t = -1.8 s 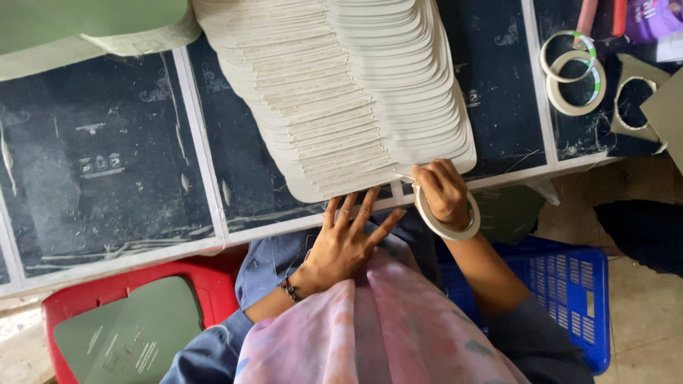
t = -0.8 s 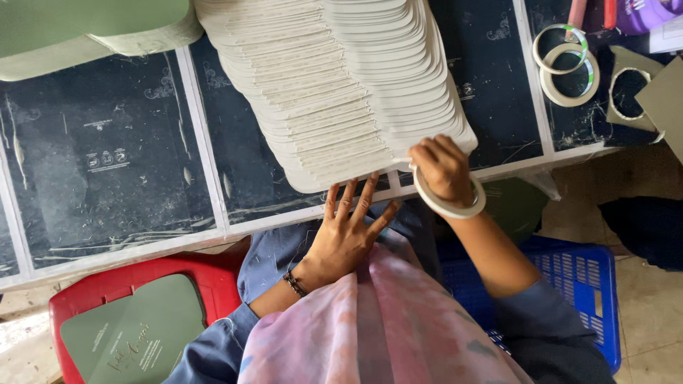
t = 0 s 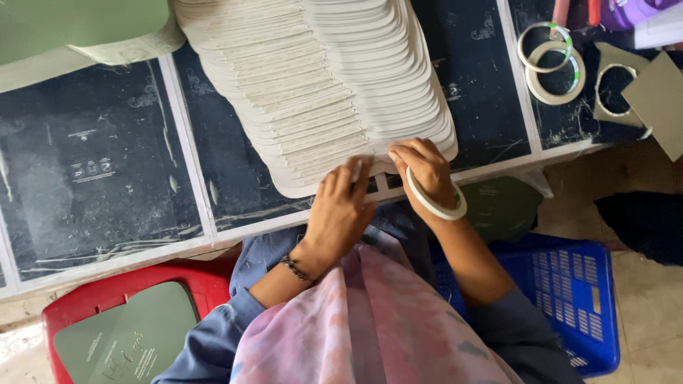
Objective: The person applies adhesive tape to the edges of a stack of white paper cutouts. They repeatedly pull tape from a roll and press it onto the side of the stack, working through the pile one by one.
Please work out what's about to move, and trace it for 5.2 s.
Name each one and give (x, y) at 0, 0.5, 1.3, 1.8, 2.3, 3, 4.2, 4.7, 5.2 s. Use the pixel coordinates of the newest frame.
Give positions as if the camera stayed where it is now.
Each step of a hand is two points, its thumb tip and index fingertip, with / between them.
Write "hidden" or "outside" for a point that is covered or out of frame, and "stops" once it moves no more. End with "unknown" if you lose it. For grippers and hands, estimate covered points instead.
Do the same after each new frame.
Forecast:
white adhesive tape roll: (437, 193) (448, 204) (385, 193) (386, 188) (382, 201) (428, 197) (436, 189) (444, 196) (380, 196)
left hand: (373, 202)/(370, 162) (369, 197)/(371, 162) (294, 192)/(278, 152) (293, 189)/(276, 152) (306, 195)/(277, 152) (357, 203)/(364, 174) (371, 199)/(367, 161) (377, 204)/(367, 160) (287, 194)/(275, 154)
right hand: (390, 153)/(387, 150) (419, 160)/(420, 183) (327, 180)/(338, 195) (326, 179)/(334, 195) (334, 180)/(351, 184) (377, 171)/(397, 169) (390, 151)/(385, 141) (411, 151)/(416, 168) (322, 176)/(336, 193)

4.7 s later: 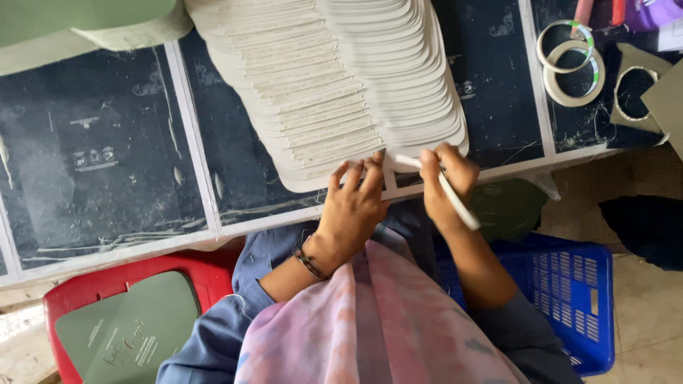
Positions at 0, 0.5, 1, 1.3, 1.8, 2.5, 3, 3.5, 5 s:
white adhesive tape roll: (457, 199) (390, 196) (437, 189) (441, 190) (451, 199) (446, 194) (462, 200) (495, 190) (484, 188)
left hand: (386, 203)/(378, 159) (295, 191)/(285, 149) (313, 194)/(290, 144) (316, 184)/(320, 167) (372, 211)/(388, 190) (376, 200)/(373, 160) (378, 211)/(378, 161) (322, 232)/(325, 192) (309, 192)/(289, 146)
right hand: (425, 152)/(428, 169) (332, 174)/(345, 192) (385, 162)/(398, 168) (389, 163)/(411, 166) (411, 160)/(414, 163) (401, 150)/(396, 145) (428, 150)/(433, 166) (452, 150)/(455, 156) (441, 151)/(446, 148)

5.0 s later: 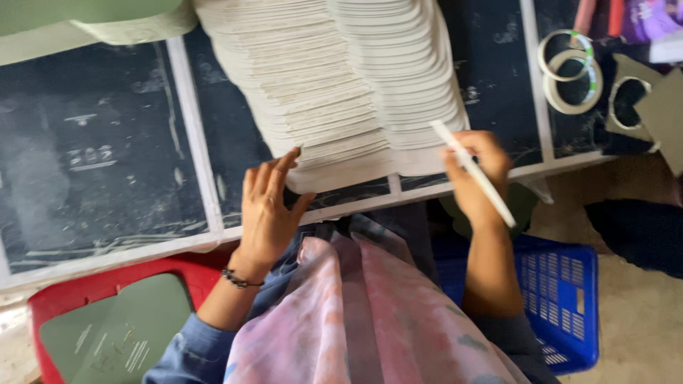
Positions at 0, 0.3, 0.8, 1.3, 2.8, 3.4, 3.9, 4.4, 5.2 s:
white adhesive tape roll: (489, 192) (517, 212) (518, 207) (514, 212) (486, 213) (399, 195) (398, 192) (458, 188) (465, 198)
white paper cutout: (381, 165) (381, 165) (391, 156) (389, 158) (381, 162) stops
left hand: (315, 195)/(297, 148) (315, 185)/(307, 149) (318, 149)/(323, 127) (330, 189)/(337, 151) (302, 208)/(268, 154) (285, 216)/(279, 190) (309, 217)/(314, 188) (317, 215)/(323, 184) (379, 222)/(393, 198)
right hand: (446, 155)/(452, 152) (471, 170)/(481, 166) (480, 161)/(500, 155) (474, 166)/(498, 154) (429, 171)/(422, 181) (340, 176)/(347, 191) (339, 174)/(348, 189) (402, 163)/(418, 171) (417, 169)/(426, 165)

